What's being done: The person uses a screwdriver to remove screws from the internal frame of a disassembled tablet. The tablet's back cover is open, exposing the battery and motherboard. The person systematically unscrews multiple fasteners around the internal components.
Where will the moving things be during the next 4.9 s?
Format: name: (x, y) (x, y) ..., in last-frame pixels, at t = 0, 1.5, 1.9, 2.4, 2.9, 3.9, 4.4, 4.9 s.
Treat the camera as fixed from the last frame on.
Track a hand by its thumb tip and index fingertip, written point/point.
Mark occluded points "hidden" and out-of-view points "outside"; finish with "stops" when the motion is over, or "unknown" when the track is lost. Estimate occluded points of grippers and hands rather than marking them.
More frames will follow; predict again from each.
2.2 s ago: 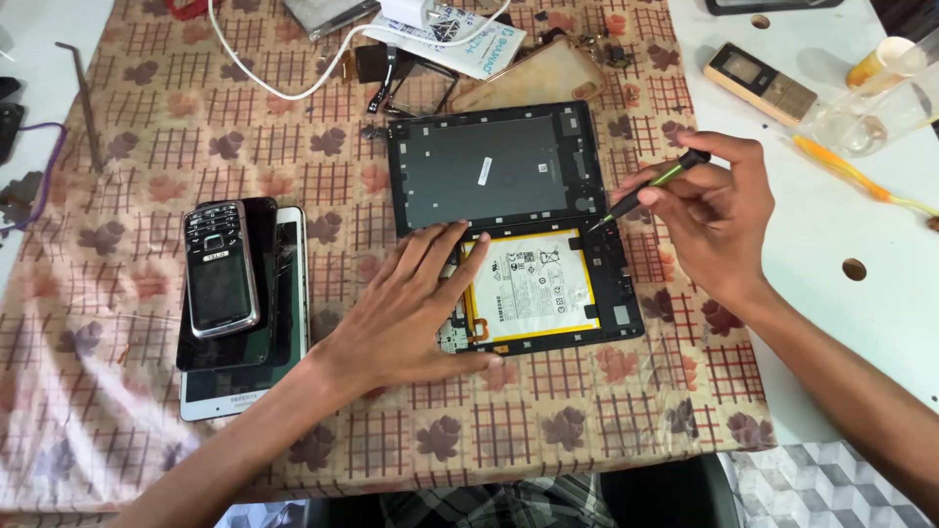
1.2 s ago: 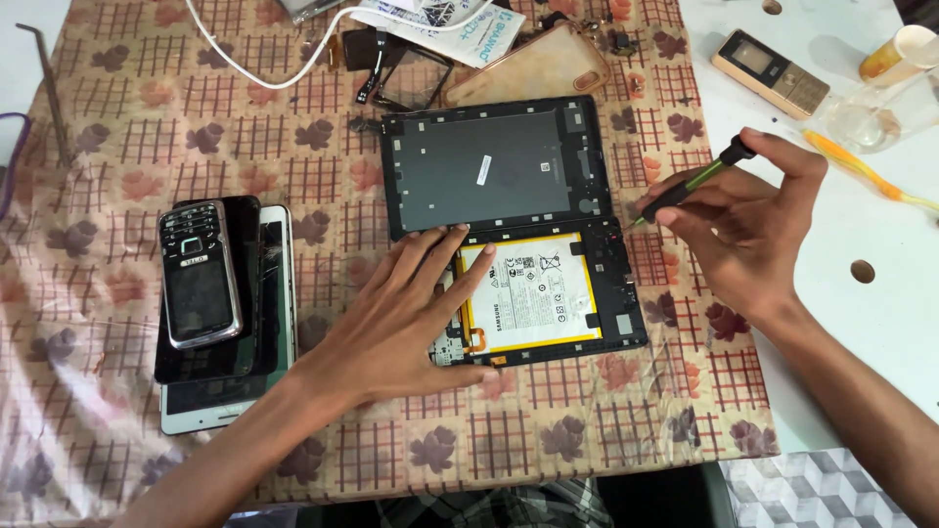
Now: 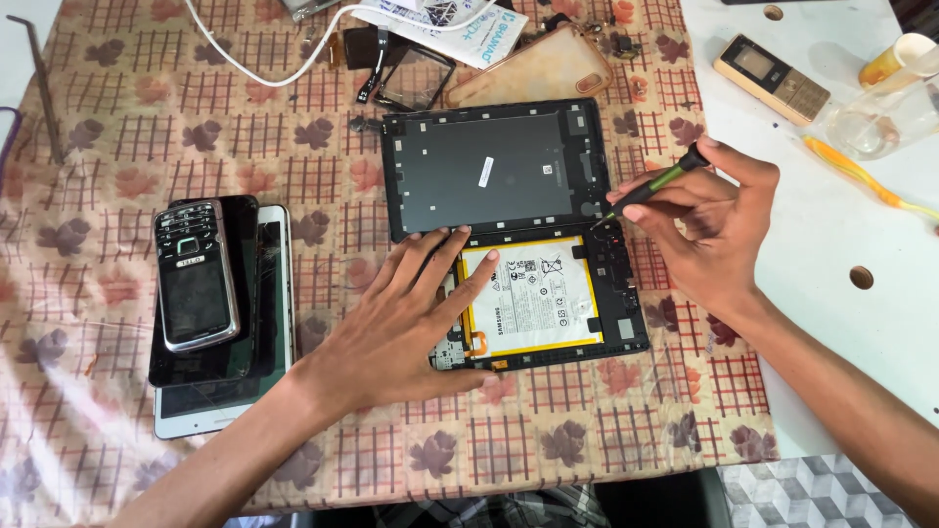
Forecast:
black and green screwdriver: (651, 185) (632, 175) (617, 181) (615, 187) (625, 192) (625, 182) (620, 190) (623, 191)
right hand: (635, 204)/(702, 148) (628, 200)/(665, 120) (612, 207)/(637, 139) (592, 219)/(632, 153) (600, 212)/(662, 167) (607, 215)/(646, 140) (595, 223)/(644, 149) (603, 215)/(651, 153)

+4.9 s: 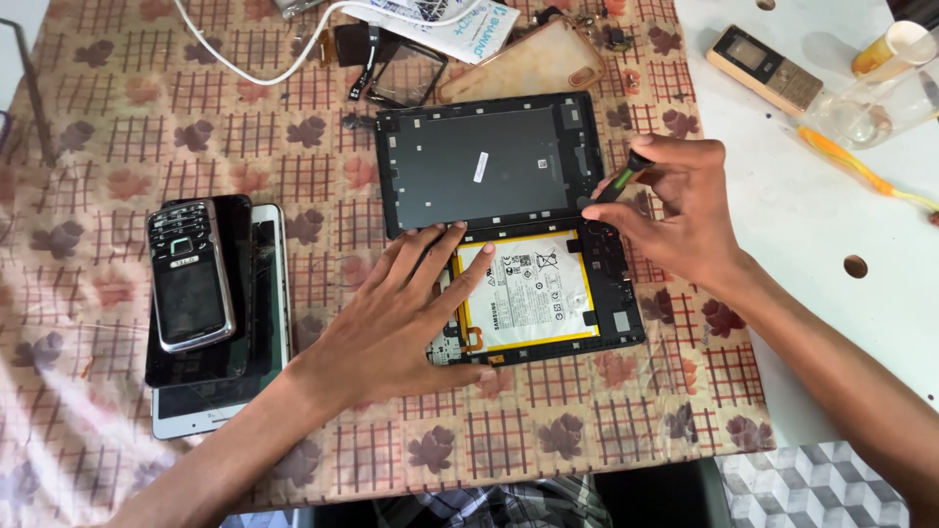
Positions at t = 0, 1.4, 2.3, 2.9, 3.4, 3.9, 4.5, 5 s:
right hand: (598, 208)/(646, 144) (588, 210)/(639, 127) (610, 207)/(646, 133) stops

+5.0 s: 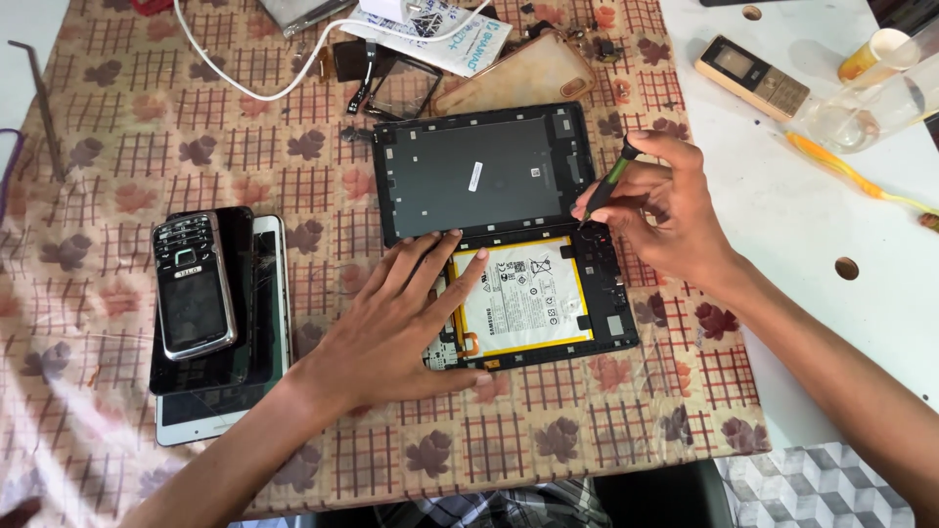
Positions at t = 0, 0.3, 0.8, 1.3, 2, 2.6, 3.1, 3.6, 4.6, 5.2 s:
left hand: (484, 383)/(478, 254) (483, 385)/(477, 256) (483, 387)/(477, 257) (484, 384)/(478, 256) (484, 384)/(476, 255) (482, 383)/(474, 256) (470, 395)/(471, 251) (455, 400)/(458, 248) (442, 397)/(446, 238) (446, 399)/(447, 238)
right hand: (601, 212)/(631, 139) (599, 214)/(630, 146) (597, 205)/(636, 143) (586, 214)/(633, 141) (587, 221)/(636, 136) (588, 219)/(636, 135) (588, 217)/(639, 130) (588, 217)/(641, 128) (589, 217)/(645, 132) (591, 215)/(653, 133)

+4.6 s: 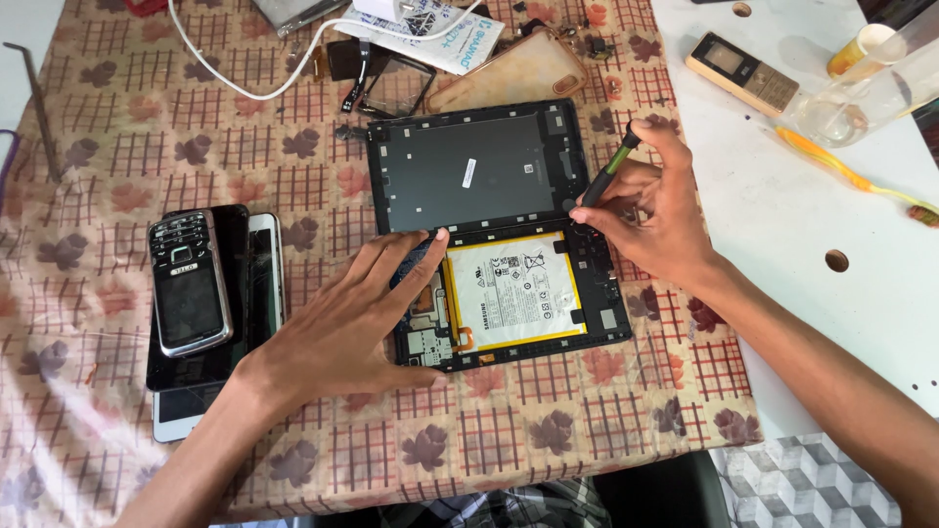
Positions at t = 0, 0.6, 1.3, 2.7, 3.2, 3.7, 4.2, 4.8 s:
black and green screwdriver: (606, 175) (611, 175) (612, 175) (635, 189) (610, 195) (453, 204) (446, 222) (439, 233)
left hand: (438, 392)/(441, 234) (441, 395)/(442, 233) (439, 392)/(438, 233) (435, 397)/(442, 233) (435, 395)/(445, 231) (397, 401)/(416, 235) (398, 410)/(396, 221) (396, 410)/(401, 219)
right hand: (583, 212)/(637, 126) (585, 210)/(645, 127) (588, 210)/(649, 127) (610, 221)/(669, 137) (588, 224)/(634, 141) (446, 239)/(458, 143) (442, 256)/(450, 173) (436, 264)/(435, 186)

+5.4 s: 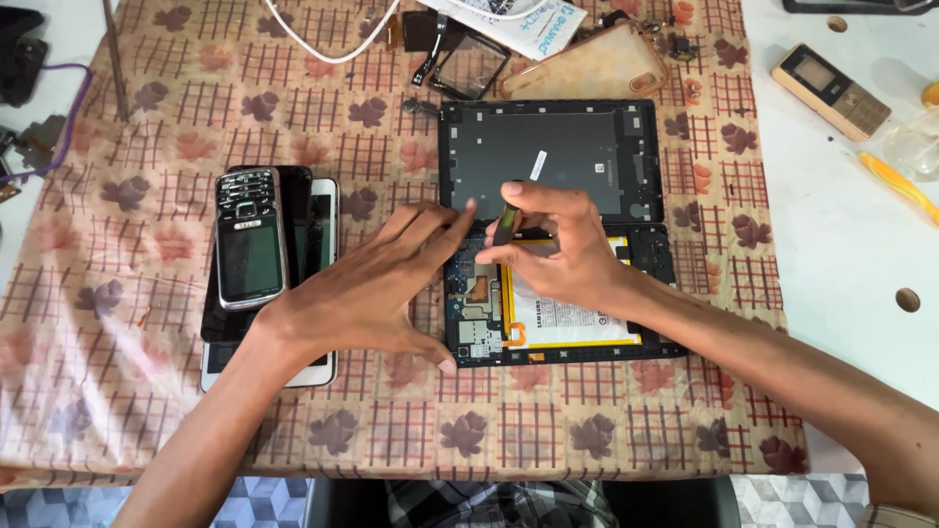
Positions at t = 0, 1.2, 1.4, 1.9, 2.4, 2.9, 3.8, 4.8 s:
black and green screwdriver: (505, 226) (492, 227) (489, 230) (502, 224) (512, 229) (530, 285) (526, 316) (514, 336)
left hand: (440, 378)/(466, 204) (436, 379)/(467, 230) (436, 376)/(460, 239) (437, 379)/(468, 231) (438, 379)/(460, 238) (441, 382)/(468, 228) (438, 379)/(461, 224) (444, 381)/(469, 225)
right hand: (487, 250)/(513, 191) (492, 252)/(487, 205) (490, 247)/(474, 192) (498, 241)/(486, 171) (495, 259)/(501, 191) (526, 312)/(556, 216) (524, 336)/(536, 275) (492, 363)/(520, 314)

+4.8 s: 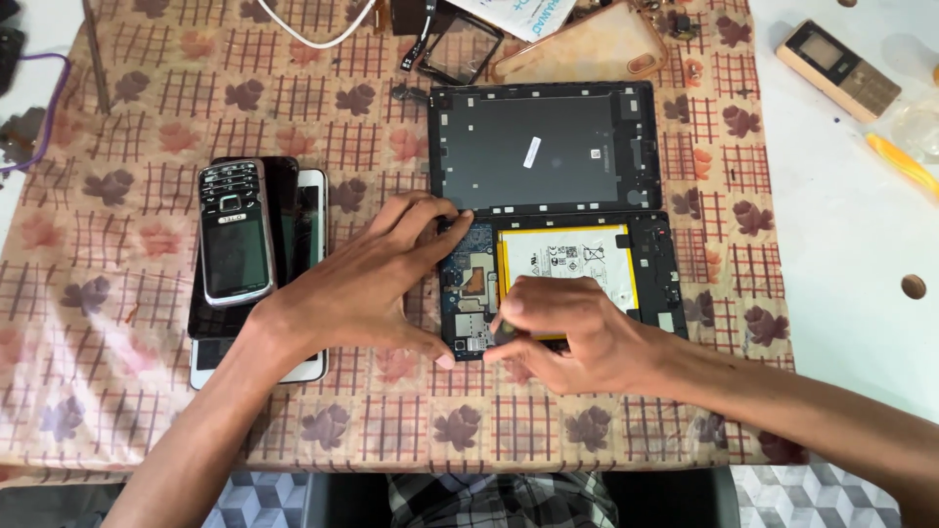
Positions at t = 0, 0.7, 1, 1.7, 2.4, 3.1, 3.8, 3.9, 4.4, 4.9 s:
black and green screwdriver: (506, 330) (485, 336) (497, 325) (499, 328) (502, 331) (508, 329) (512, 322) (499, 330) (509, 324) (493, 332)
right hand: (485, 356)/(511, 309) (486, 350)/(440, 322) (493, 359)/(481, 299) (504, 342)/(476, 320) (499, 339)/(474, 330) (486, 367)/(494, 309) (494, 351)/(506, 300) (501, 354)/(502, 355) (490, 349)/(486, 302) (509, 329)/(488, 322)

